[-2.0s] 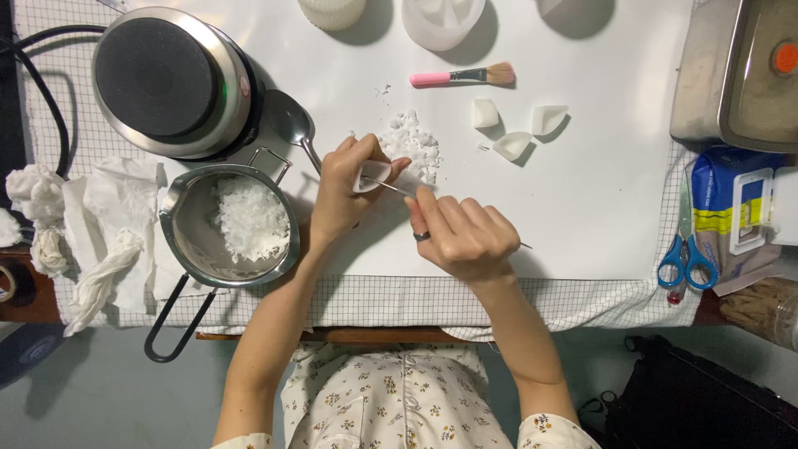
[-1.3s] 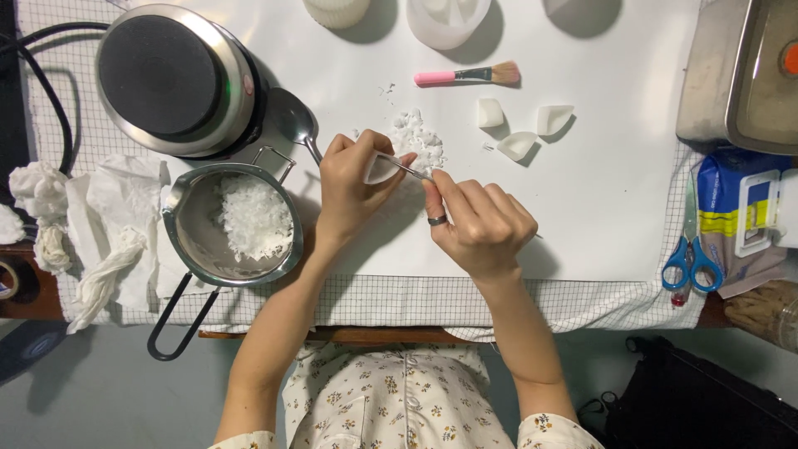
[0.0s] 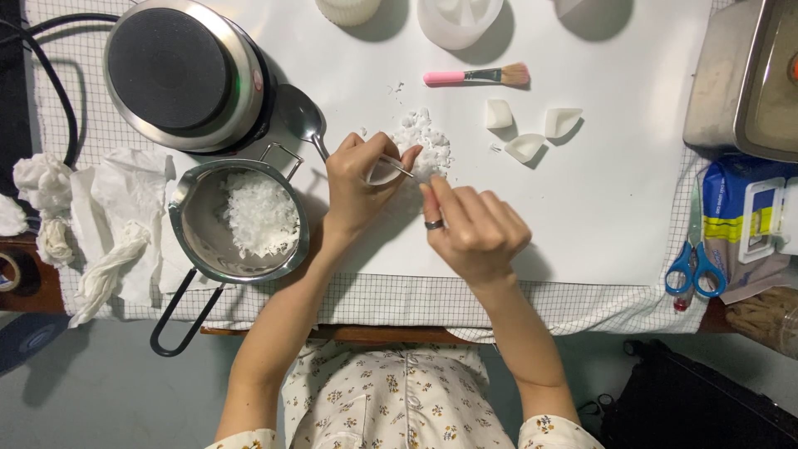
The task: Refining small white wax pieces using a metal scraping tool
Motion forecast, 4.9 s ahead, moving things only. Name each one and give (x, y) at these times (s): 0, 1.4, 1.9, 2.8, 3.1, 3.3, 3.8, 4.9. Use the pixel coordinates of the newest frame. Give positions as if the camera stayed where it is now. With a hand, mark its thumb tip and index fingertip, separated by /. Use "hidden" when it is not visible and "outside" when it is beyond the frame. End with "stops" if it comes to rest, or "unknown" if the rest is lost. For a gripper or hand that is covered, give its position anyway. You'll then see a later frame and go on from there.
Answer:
white wedge-shaped wax piece: (384, 171) (366, 180) (404, 192) (404, 193) (412, 201) (409, 202) (408, 207) (395, 213)
thin metal scraping tool: (451, 196) (497, 173) (553, 156) (479, 246) (518, 250) (486, 250) (492, 258) (469, 266)
left hand: (417, 151)/(394, 166) (414, 157)/(412, 156) (446, 219)/(408, 179) (447, 203)/(424, 201) (448, 212)/(425, 210) (447, 212)/(425, 208) (452, 209)/(425, 209) (435, 193)/(416, 203)
right hand: (428, 185)/(436, 185) (475, 169)/(486, 173) (544, 163)/(543, 151) (450, 250)/(464, 243) (483, 253)/(493, 246) (461, 246)/(467, 256) (461, 270)/(482, 252) (433, 255)/(424, 244)

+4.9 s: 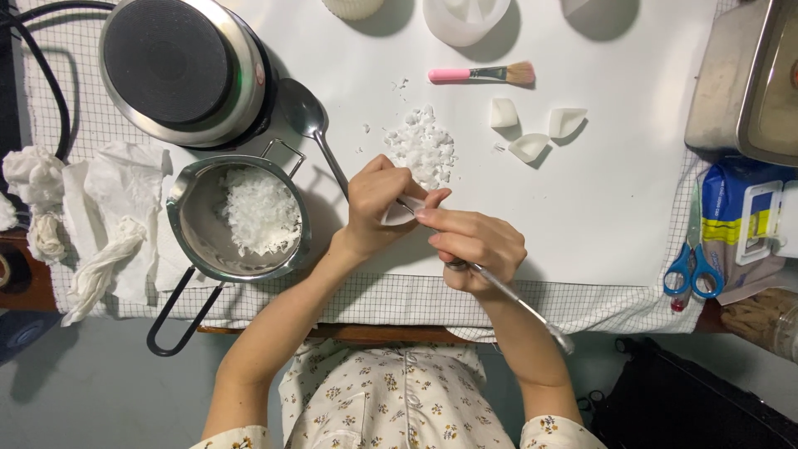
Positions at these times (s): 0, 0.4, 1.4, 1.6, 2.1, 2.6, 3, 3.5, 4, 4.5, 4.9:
white wedge-shaped wax piece: (400, 212) (399, 211) (426, 233) (419, 223) (392, 202) (372, 195) (368, 180) (362, 177) (369, 196) (401, 193) (400, 164)
thin metal scraping tool: (476, 267) (462, 281) (525, 209) (557, 226) (564, 217) (535, 237) (518, 204) (514, 216) (461, 201) (494, 203) (479, 181)
left hand: (441, 192)/(421, 202) (438, 189)/(419, 201) (464, 229)/(434, 233) (461, 230)/(441, 222) (449, 207)/(443, 186) (431, 198)/(426, 186) (416, 171)/(409, 155) (410, 163)/(402, 151) (416, 183)/(415, 167) (379, 176)/(427, 175) (415, 172)/(417, 144)
right hand: (440, 256)/(431, 244) (427, 264)/(419, 260) (470, 228)/(453, 230) (504, 237)/(484, 230) (527, 223)/(525, 205) (494, 236)/(494, 214) (488, 201)/(488, 187) (486, 207)/(475, 187) (445, 206)/(443, 190) (518, 197)/(483, 172) (483, 172)/(504, 139)

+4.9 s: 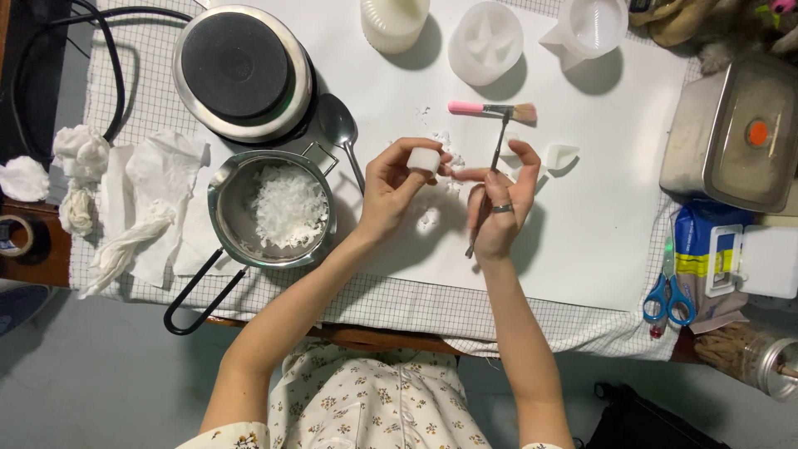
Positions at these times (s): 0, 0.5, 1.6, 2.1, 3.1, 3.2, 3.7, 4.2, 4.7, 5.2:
white wedge-shaped wax piece: (424, 161) (432, 151) (422, 163) (420, 166) (418, 178) (417, 181) (419, 178) (416, 183) (418, 179) (417, 175)
thin metal scraping tool: (490, 182) (481, 189) (487, 196) stops
left hand: (436, 169)/(440, 145) (415, 156)/(436, 117) (456, 187)/(441, 127) (454, 182)/(442, 139) (456, 181)/(448, 160) (456, 182)/(449, 167) (454, 182)/(442, 157) (455, 181)/(447, 167) (454, 182)/(441, 157) (453, 180)/(436, 153)
right hand: (494, 174)/(513, 148) (489, 171)/(473, 157) (456, 181)/(451, 178) (449, 182)/(450, 181) (456, 180)/(453, 181) (456, 180)/(453, 180) (457, 182)/(452, 184) (457, 180)/(453, 178) (457, 182)/(453, 182) (457, 184)/(453, 186)

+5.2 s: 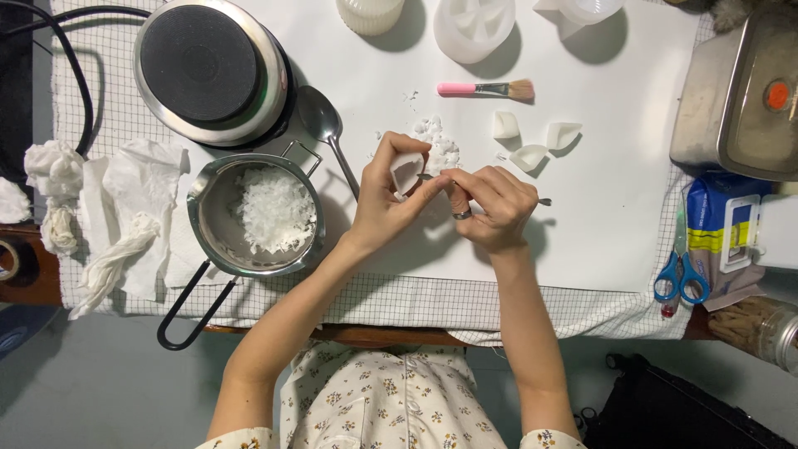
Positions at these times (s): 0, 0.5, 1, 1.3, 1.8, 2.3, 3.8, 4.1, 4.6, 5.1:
white wedge-shaped wax piece: (407, 171) (404, 180) (417, 162) (420, 160) (416, 163) (419, 169) stops
thin metal scraping tool: (484, 190) (485, 189) (484, 184) (473, 189) (472, 192) (468, 195) (468, 192) stops
left hand: (445, 174)/(426, 146) (447, 177)/(432, 158) (448, 179)/(434, 120) (434, 170)/(439, 125) (437, 172)/(432, 146) (436, 184)/(434, 145) (444, 181)/(430, 145) (438, 176)/(437, 154) (438, 172)/(432, 159) (437, 174)/(432, 152)
right hand: (450, 177)/(447, 179) (451, 175)/(446, 175) (447, 175)/(449, 165) (437, 183)/(445, 179) (442, 183)/(445, 181) (436, 191)/(439, 188) (438, 187)/(443, 183) (444, 179)/(449, 177) (448, 173)/(452, 173) (443, 179)/(447, 177)

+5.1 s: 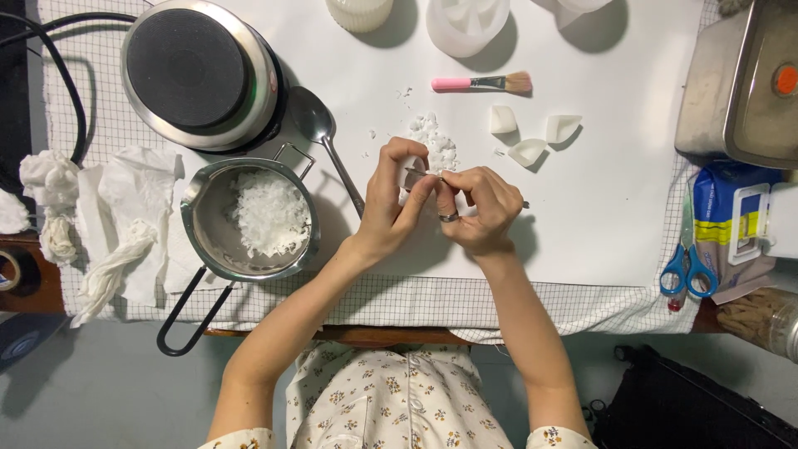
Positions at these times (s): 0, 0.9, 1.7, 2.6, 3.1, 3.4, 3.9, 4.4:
white wedge-shaped wax piece: (411, 172) (407, 175) (408, 177) (404, 181) (401, 146) (409, 158) (402, 159) (399, 169)
left hand: (430, 173)/(425, 151) (430, 177)/(420, 162) (430, 180)/(422, 163) (427, 175)/(413, 167) (395, 149)/(399, 96) (438, 173)/(412, 136) (428, 180)/(408, 138) (431, 173)/(406, 149)
right hand: (437, 179)/(442, 176) (436, 180)/(439, 181) (434, 183)/(438, 185) (433, 180)/(437, 182) (448, 169)/(456, 168) (449, 172)/(457, 169) (437, 180)/(447, 177) (435, 181)/(441, 180)

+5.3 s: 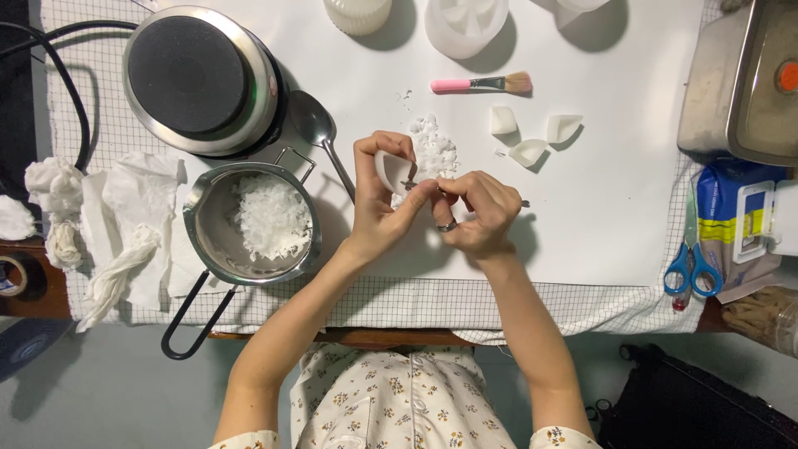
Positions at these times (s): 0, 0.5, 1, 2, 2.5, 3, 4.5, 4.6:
white wedge-shaped wax piece: (393, 171) (391, 175) (382, 177) (406, 161) (401, 162) (403, 169) (400, 178) (401, 177)
thin metal scraping tool: (465, 193) (464, 189) (459, 190) (483, 186) stops
left hand: (433, 178)/(396, 152) (428, 172)/(399, 156) (422, 169)/(392, 159) (433, 178)/(428, 126) (448, 186)/(425, 132) (448, 185)/(432, 138) (444, 184)/(424, 154) (444, 184)/(424, 146)
right hand: (429, 191)/(438, 186) (430, 182)/(437, 182) (423, 180)/(432, 182) (447, 179)/(457, 177) (442, 184)/(453, 179) (443, 186)/(443, 177) stops

